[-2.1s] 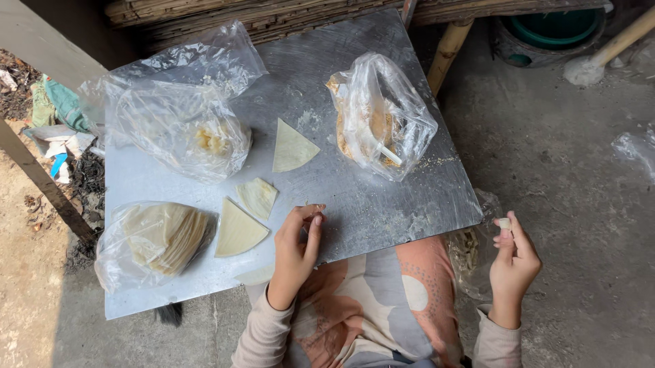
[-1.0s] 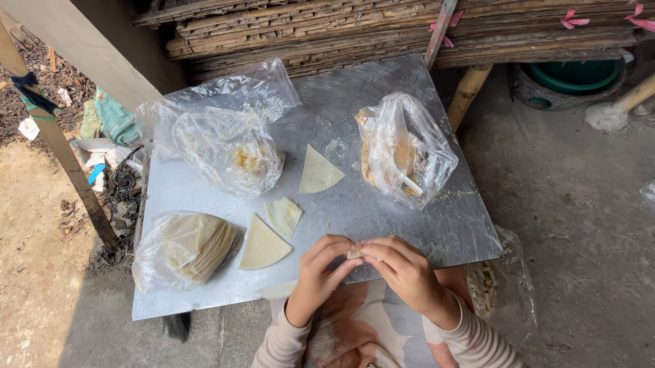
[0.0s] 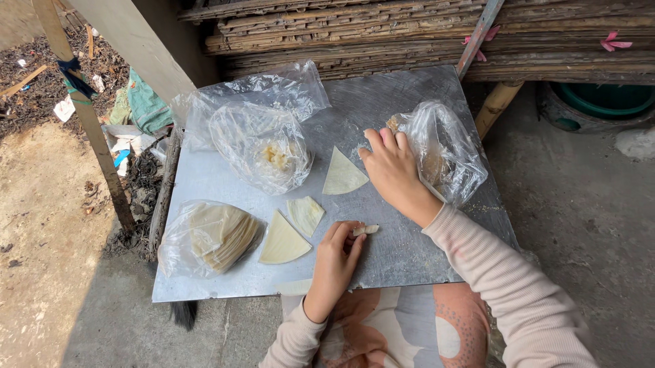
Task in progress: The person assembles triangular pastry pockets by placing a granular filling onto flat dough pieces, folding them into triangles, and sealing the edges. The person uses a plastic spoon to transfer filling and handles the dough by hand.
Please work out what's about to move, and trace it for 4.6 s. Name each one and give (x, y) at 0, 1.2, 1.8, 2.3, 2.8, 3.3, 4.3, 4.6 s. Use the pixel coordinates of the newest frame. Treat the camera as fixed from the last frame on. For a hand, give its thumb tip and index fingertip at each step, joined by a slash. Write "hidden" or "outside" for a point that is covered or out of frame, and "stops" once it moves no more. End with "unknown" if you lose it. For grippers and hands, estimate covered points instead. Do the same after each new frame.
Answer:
left hand: (363, 236)/(360, 224) (366, 239)/(362, 226) (364, 240)/(357, 228) (364, 243)/(355, 232) (368, 247)/(357, 233) (367, 247)/(360, 232) (367, 249)/(361, 239) (367, 248)/(360, 240)
right hand: (367, 159)/(361, 148) (379, 164)/(360, 164) (371, 247)/(364, 223) (371, 244)/(368, 224) (374, 240)/(376, 226) (375, 242)/(380, 232) (380, 243)/(374, 231) (375, 246)/(380, 228)

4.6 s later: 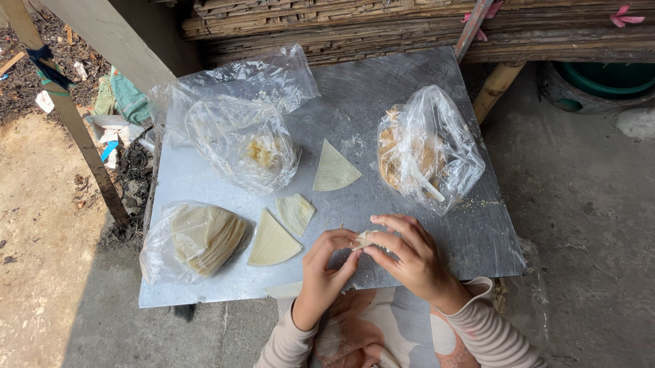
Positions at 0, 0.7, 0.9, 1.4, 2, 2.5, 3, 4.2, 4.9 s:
small rolled pastry: (363, 240) (364, 244) (369, 243) (368, 249) (367, 253) (367, 252) (369, 244) hidden hidden
triangular dough wrapper: (285, 290) (285, 290) (285, 290) (285, 290) (285, 290) (285, 290) (285, 290) (285, 290) (314, 297)
left hand: (359, 251)/(352, 243) (366, 258)/(357, 244) (364, 257)/(356, 245) (355, 256)/(351, 250) (355, 256)/(352, 252) (356, 255)/(358, 249) (354, 251)/(354, 242) (309, 259)/(310, 247) (258, 260)/(277, 250)
right hand: (367, 249)/(372, 232) (373, 249)/(368, 237) (376, 250)/(369, 240) (370, 257)/(362, 248) (368, 260)/(363, 257) (371, 262)/(367, 252) (372, 259)/(379, 240) (433, 278)/(427, 273) (312, 279)/(315, 270)

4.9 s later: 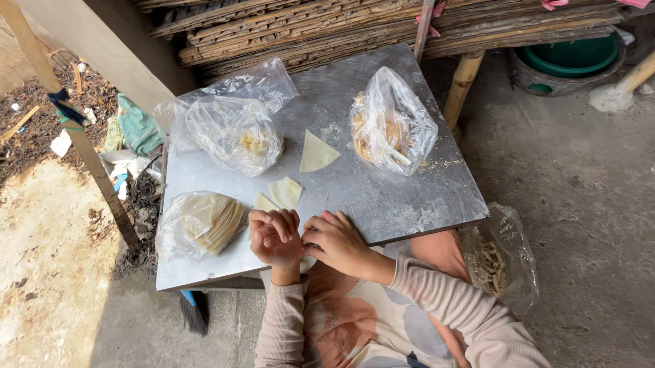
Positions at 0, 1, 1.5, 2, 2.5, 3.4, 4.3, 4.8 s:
triangular dough wrapper: (306, 263) (334, 190) (333, 192) (285, 198) (252, 218) stops
creased dough wrapper: (286, 191) (286, 191) (286, 191) (286, 191) (291, 191) (341, 204) (351, 220) (354, 220)
white plastic spoon: (398, 157) (401, 156) (399, 149) (405, 154) (401, 141) (403, 133) (439, 146) (413, 205)
left hand: (254, 230)/(269, 221) (332, 212)/(331, 207) (335, 221)/(332, 208) (269, 207)/(265, 200) (289, 198)/(278, 182) (333, 210)/(336, 172) (351, 242)/(350, 214) (345, 237)/(341, 233)
right hand: (305, 252)/(307, 244) (409, 165)/(415, 147) (412, 160)/(409, 146) (410, 161)/(411, 149) (421, 151)/(417, 141) (418, 139)/(412, 130) (476, 149)/(466, 144) (450, 206)/(440, 201)

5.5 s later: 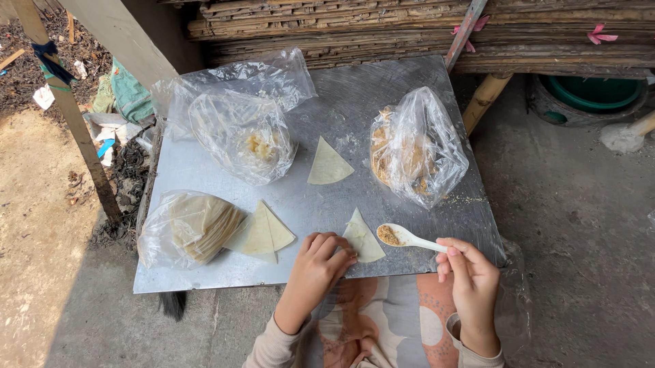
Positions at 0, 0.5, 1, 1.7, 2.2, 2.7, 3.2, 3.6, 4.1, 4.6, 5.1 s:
white plastic spoon: (409, 239) (375, 249) (394, 234) (426, 174) stops
left hand: (354, 261)/(350, 253) (350, 272)/(343, 258) (344, 273)/(343, 257) (338, 266)/(331, 248) (339, 259)/(335, 250) (358, 270)/(355, 257) (354, 272)/(354, 258) (351, 273)/(352, 260) (351, 263)/(348, 257) (351, 252)/(350, 243) (351, 255)/(354, 246)
right hand: (452, 249)/(441, 242) (412, 269)/(405, 258) (429, 252)/(423, 241) (436, 207)/(440, 188) (380, 262)/(382, 254) (374, 265)/(374, 250) (368, 267)/(366, 249) (366, 270)/(362, 257) (365, 277)/(363, 259) (362, 245)/(364, 242) (363, 249)/(361, 244)

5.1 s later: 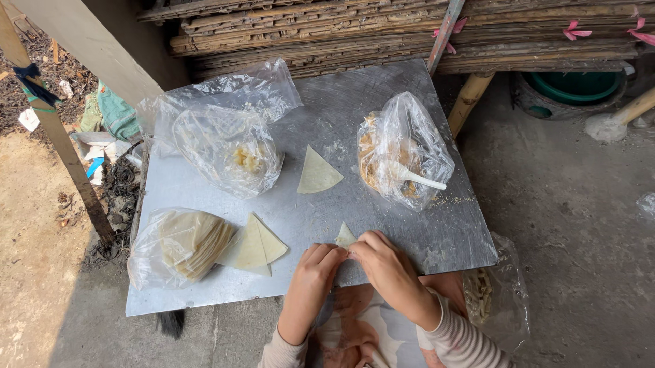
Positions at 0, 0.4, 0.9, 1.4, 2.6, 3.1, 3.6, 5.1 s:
creased dough wrapper: (345, 240) (344, 240) (341, 238) (337, 235) (336, 234) (335, 235) (335, 230) (340, 219)
left hand: (342, 262)/(344, 252) (340, 259)/(341, 251) (334, 261)/(339, 246) (334, 253)/(336, 243) (335, 248)/(334, 235) (335, 248)/(333, 230) (334, 244)/(333, 229) (338, 233)/(335, 214)
right hand: (353, 255)/(352, 249) (352, 256)/(351, 245) (353, 257)/(347, 244) (349, 252)/(343, 236) (346, 244)/(340, 232) (347, 239)/(340, 225) (349, 235)/(338, 222) (359, 214)/(352, 200)

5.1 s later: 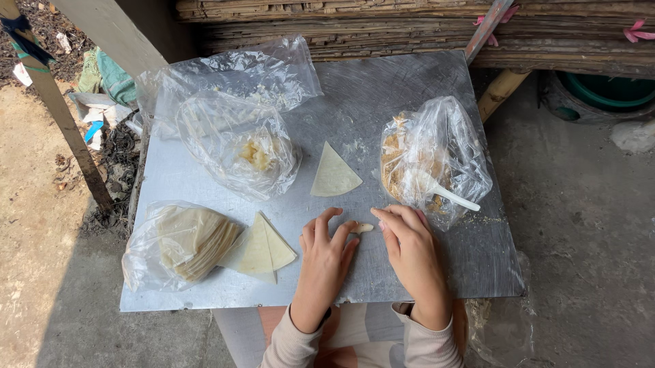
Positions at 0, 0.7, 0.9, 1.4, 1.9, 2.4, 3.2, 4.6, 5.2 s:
creased dough wrapper: (359, 227) (359, 231) (364, 231) (363, 236) (405, 237) (539, 308) hidden hidden hidden
white plastic spoon: (445, 193) (445, 193) (445, 193) (445, 193) (445, 193) (445, 193) (453, 188) (454, 174) (446, 205)
triangular dough wrapper: (334, 174) (334, 174) (334, 174) (334, 174) (334, 174) (334, 174) (344, 163) (355, 235) (353, 238)
left hand: (356, 242)/(355, 221) (358, 240)/(353, 221) (358, 241)/(354, 230) (356, 242)/(355, 232) (359, 243)/(358, 225) (367, 249)/(371, 233) (333, 180)/(330, 160) (337, 261)/(337, 255) (329, 254)/(326, 239)
right hand: (382, 224)/(376, 208) (364, 239)/(365, 216) (365, 238)/(365, 219) (364, 242)/(361, 222) (409, 244)/(417, 225) (527, 322)/(552, 308) (479, 214)/(491, 187) (484, 180)/(476, 172) (350, 193)/(326, 179)

